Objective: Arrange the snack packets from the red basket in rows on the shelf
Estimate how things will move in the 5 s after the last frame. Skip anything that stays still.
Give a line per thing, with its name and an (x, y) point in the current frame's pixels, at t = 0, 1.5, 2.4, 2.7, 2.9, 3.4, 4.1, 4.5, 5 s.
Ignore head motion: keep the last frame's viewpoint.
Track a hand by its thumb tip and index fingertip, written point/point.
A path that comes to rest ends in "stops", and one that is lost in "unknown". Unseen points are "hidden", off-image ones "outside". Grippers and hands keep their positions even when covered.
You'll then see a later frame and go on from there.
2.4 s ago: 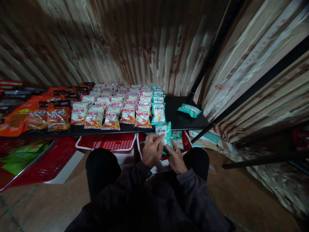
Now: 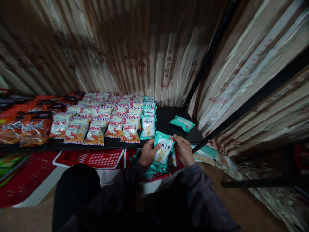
teal and white snack packet: (162, 148) (169, 115) (164, 104) (162, 105) stops
teal and white snack packet: (182, 123) (182, 123) (182, 123) (182, 123) (182, 123) (182, 123) (182, 123) (183, 126) (171, 140)
right hand: (173, 135)/(173, 138) (173, 120)/(174, 117) (168, 109)/(169, 107) (167, 109)/(168, 107) (166, 109)/(166, 107) (164, 109)/(166, 106) (170, 109)/(170, 106) (180, 121)/(180, 122) (169, 145)/(172, 132)

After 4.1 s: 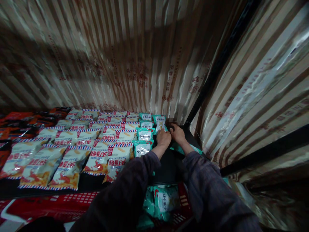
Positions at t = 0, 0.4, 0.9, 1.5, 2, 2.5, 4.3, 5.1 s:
teal and white snack packet: (189, 149) (188, 153) (174, 174) (159, 199) (148, 222) (148, 229) (140, 212) (142, 212)
left hand: (166, 132)/(166, 129) (182, 159)/(186, 146) (167, 183)/(165, 163) (155, 205)/(142, 182) (142, 227)/(129, 186) outside/(136, 195) outside/(128, 218) outside/(135, 217)
right hand: (170, 129)/(170, 124) (183, 146)/(183, 146) (172, 184)/(174, 163) (157, 222)/(165, 193) (159, 215)/(158, 194) (159, 212)/(162, 207) (158, 209)/(155, 198) outside/(158, 219)

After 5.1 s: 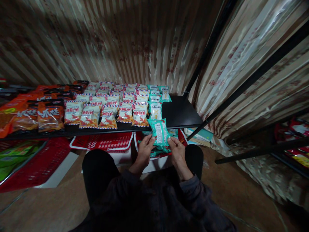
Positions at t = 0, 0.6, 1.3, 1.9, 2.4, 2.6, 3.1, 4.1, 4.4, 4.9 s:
teal and white snack packet: (159, 133) (160, 135) (161, 134) (162, 134) (164, 135) (165, 136) (160, 141) (159, 145) (160, 146) (162, 139)
left hand: (157, 137)/(156, 135) (161, 142)/(155, 134) (162, 145)/(158, 135) (165, 153)/(165, 138) (163, 152)/(167, 139) (161, 148)/(167, 140) (157, 129)/(155, 133) (156, 130)/(154, 135) (156, 131)/(155, 135) (160, 144)/(157, 140)
right hand: (168, 138)/(168, 137) (169, 142)/(165, 133) (168, 144)/(166, 134) (166, 143)/(165, 136) (167, 142)/(166, 139) (168, 142)/(168, 139) (166, 142)/(161, 139) (168, 134)/(166, 136) (166, 133)/(166, 135) (169, 128)/(170, 131)

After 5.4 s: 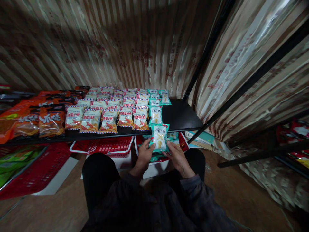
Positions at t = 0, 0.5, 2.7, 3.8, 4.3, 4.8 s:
teal and white snack packet: (159, 137) (160, 138) (172, 115) (167, 102) stops
left hand: (158, 144)/(153, 139) (159, 143)/(154, 140) (171, 117)/(165, 113) (168, 106)/(162, 102) (168, 107)/(162, 103) (166, 110)/(161, 104)
right hand: (167, 142)/(165, 142) (164, 147)/(164, 145) (177, 117)/(177, 115) (170, 105)/(170, 104) (168, 107)/(169, 105) (169, 100)/(169, 99)

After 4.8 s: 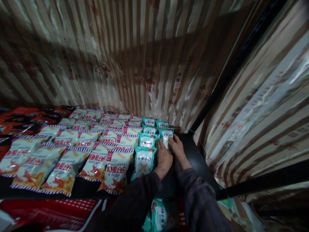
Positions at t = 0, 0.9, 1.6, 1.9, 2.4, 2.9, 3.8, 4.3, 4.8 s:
teal and white snack packet: hidden hidden hidden hidden hidden (141, 231) (138, 229) outside outside
left hand: (165, 150)/(160, 139) (166, 149)/(161, 138) (168, 154)/(165, 142) (174, 179)/(175, 162) outside/(153, 225) unknown
right hand: (170, 136)/(171, 133) (169, 132)/(172, 132) (173, 136)/(175, 135) (175, 159)/(173, 152) (152, 227)/(147, 214) outside (148, 216)/(147, 209) (154, 218)/(152, 211) outside/(146, 214)

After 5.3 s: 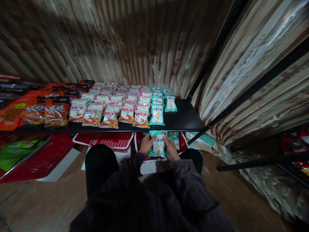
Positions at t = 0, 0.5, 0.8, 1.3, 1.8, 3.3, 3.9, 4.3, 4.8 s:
teal and white snack packet: (158, 144) (159, 143) (158, 143) (159, 143) (157, 136) (158, 131) (157, 131) (157, 131) (155, 133)
left hand: (157, 135)/(156, 137) (158, 136)/(157, 137) (156, 135)/(156, 136) (158, 136)/(157, 137) (156, 132)/(155, 132) (157, 135)/(153, 133) (154, 135)/(150, 131) (153, 138)/(152, 132) (152, 133)/(154, 131)
right hand: (163, 136)/(161, 137) (163, 136)/(161, 138) (164, 135)/(161, 137) (164, 132)/(163, 135) (165, 134)/(162, 136) (164, 140)/(163, 137) (164, 141)/(162, 137) (161, 144)/(160, 138) (157, 149)/(153, 142)

